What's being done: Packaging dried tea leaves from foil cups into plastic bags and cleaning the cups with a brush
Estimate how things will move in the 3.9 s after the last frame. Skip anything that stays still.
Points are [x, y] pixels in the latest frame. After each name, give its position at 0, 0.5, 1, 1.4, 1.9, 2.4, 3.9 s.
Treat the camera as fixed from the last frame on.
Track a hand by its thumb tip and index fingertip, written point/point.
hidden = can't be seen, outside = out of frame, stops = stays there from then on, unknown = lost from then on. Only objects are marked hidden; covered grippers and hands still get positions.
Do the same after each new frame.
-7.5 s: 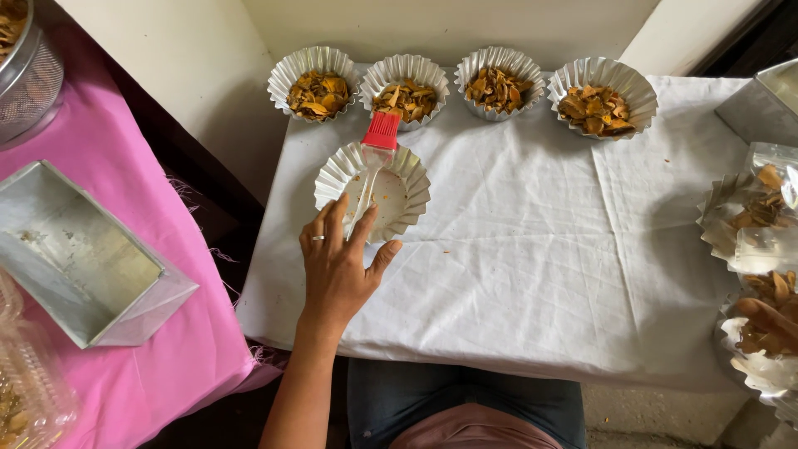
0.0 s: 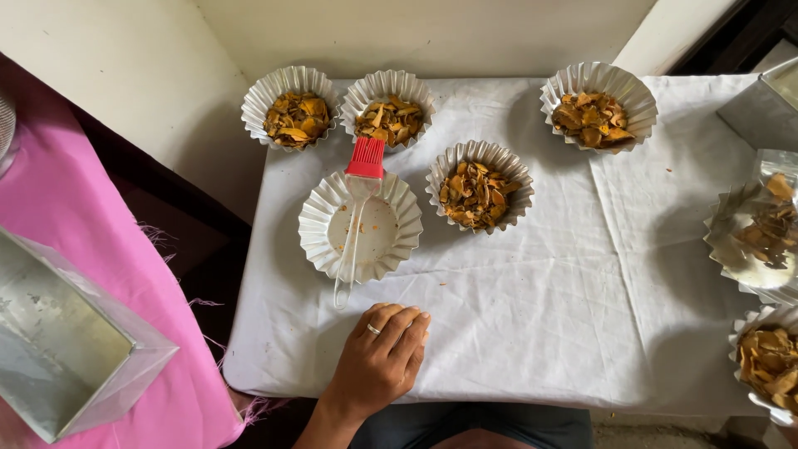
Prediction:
red silicone brush with clear handle: [357, 212] [357, 212] [357, 212] [357, 212] [357, 212] [357, 212] [426, 205]
fluted foil cup with crumbs: [360, 226] [360, 226] [360, 226] [360, 226] [360, 226] [360, 217] [428, 222]
fluted foil cup of dried leaves: [480, 187] [480, 187] [480, 187] [480, 187] [480, 187] [480, 187] [548, 200]
fluted foil cup of dried leaves: hidden [650, 108] [486, 83] [487, 92] stops
left hand: [423, 333]/[426, 317] [420, 329]/[425, 315] [420, 330]/[423, 316] [421, 331]/[425, 315] [413, 283]/[409, 269] [411, 270]/[406, 244] [494, 292]/[480, 259]

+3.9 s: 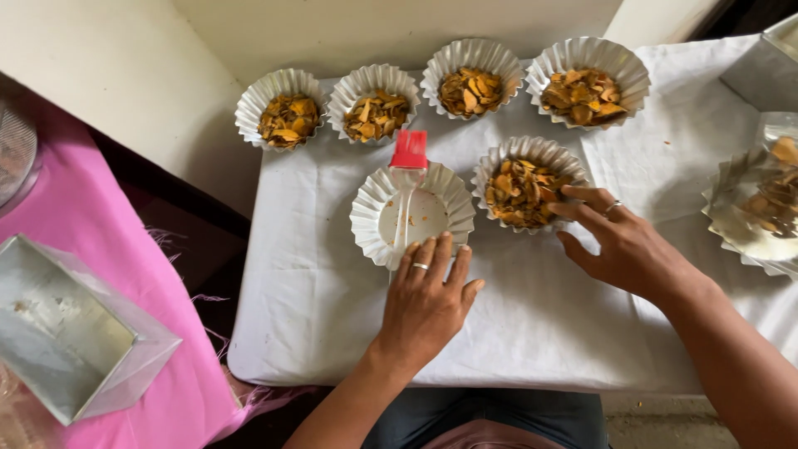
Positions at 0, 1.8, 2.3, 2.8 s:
red silicone brush with clear handle: [405, 197] [363, 173] [365, 178] [368, 178]
fluted foil cup with crumbs: [413, 215] [592, 318] [675, 335] [771, 356]
fluted foil cup of dried leaves: [531, 185] [509, 176] stops
left hand: [481, 281]/[465, 248] [367, 204]/[355, 172] [368, 210]/[358, 178] [372, 212]/[361, 181]
right hand: [561, 236]/[550, 209] [665, 394]/[654, 359] unknown

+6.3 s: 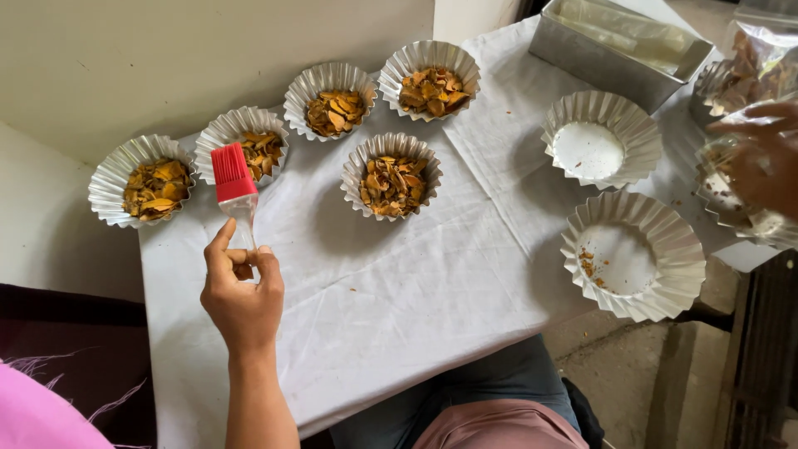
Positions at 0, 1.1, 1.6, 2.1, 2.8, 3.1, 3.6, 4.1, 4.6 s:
red silicone brush with clear handle: [246, 222] [248, 225] [248, 222] [247, 224] [247, 227] [247, 227] [245, 227] [226, 222] [148, 251]
clean fluted foil cup: [602, 138] hidden hidden [646, 98] [581, 119] [581, 119] [581, 119] [572, 112] [280, 224]
clear plastic bag of dried leaves: [754, 175] [706, 178] [706, 178] [706, 178] [706, 178] [706, 178] hidden hidden hidden
left hand: [259, 254]/[232, 226] [259, 250]/[234, 224] [261, 253]/[235, 224] [262, 252]/[237, 225] [260, 257]/[234, 229] [259, 256]/[233, 228] [258, 256]/[232, 227] [244, 255]/[212, 228] [184, 262]/[105, 255]

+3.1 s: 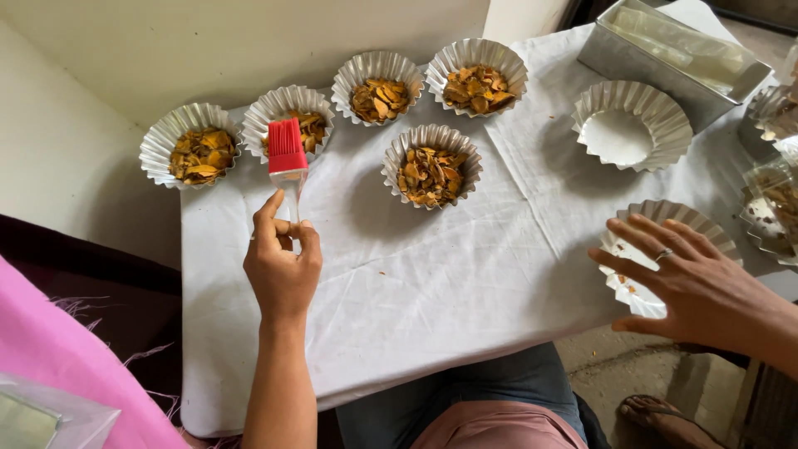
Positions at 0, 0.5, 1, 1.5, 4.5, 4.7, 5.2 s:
red silicone brush with clear handle: [293, 197] [291, 197] [276, 190] [204, 208] [328, 200] [328, 202] [367, 208]
fluted foil cup of dried leaves: [431, 166] [431, 166] [431, 166] [431, 166] [431, 166] [439, 157] [492, 184]
clean fluted foil cup: [631, 125] [631, 125] [620, 119] [329, 196] [343, 189] [343, 189] [392, 207]
left hand: [300, 227]/[280, 197] [300, 227]/[279, 195] [288, 223]/[263, 193] [234, 223]/[166, 206] [351, 193]/[358, 213] [355, 194]/[366, 215] [395, 207]/[401, 229]
right hand: [619, 333]/[593, 250] [630, 294]/[612, 210] [618, 153]/[629, 163] [379, 232]/[376, 233] unknown

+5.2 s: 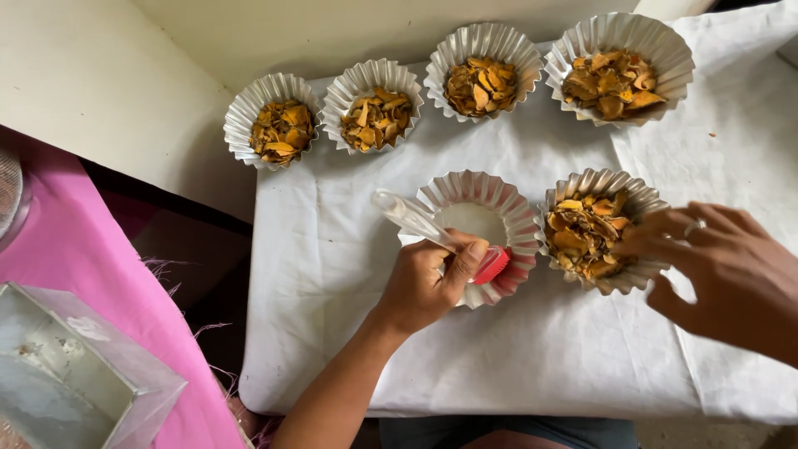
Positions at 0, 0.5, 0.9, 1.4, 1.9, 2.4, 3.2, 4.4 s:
red silicone brush with clear handle: [443, 238] [441, 220] [395, 247] [384, 270] [370, 253] [349, 254] [359, 254] [384, 285]
round orange dried leaf piece: hidden hidden [515, 197] [493, 217] [489, 237] [490, 236] [492, 236] [495, 242]
left hand: [476, 247]/[477, 266] [457, 222]/[458, 217] [440, 226]/[443, 210] [429, 231]/[432, 215] [405, 214]/[409, 198] [381, 210]/[386, 197] [394, 215]/[398, 197] [418, 258]/[417, 235]
right hand: [647, 277]/[619, 243] [587, 229]/[591, 218] [527, 206]/[521, 191] [509, 223]/[509, 198] [503, 224]/[497, 187] [471, 232]/[468, 225] [492, 218]/[493, 208] [563, 219]/[552, 215]

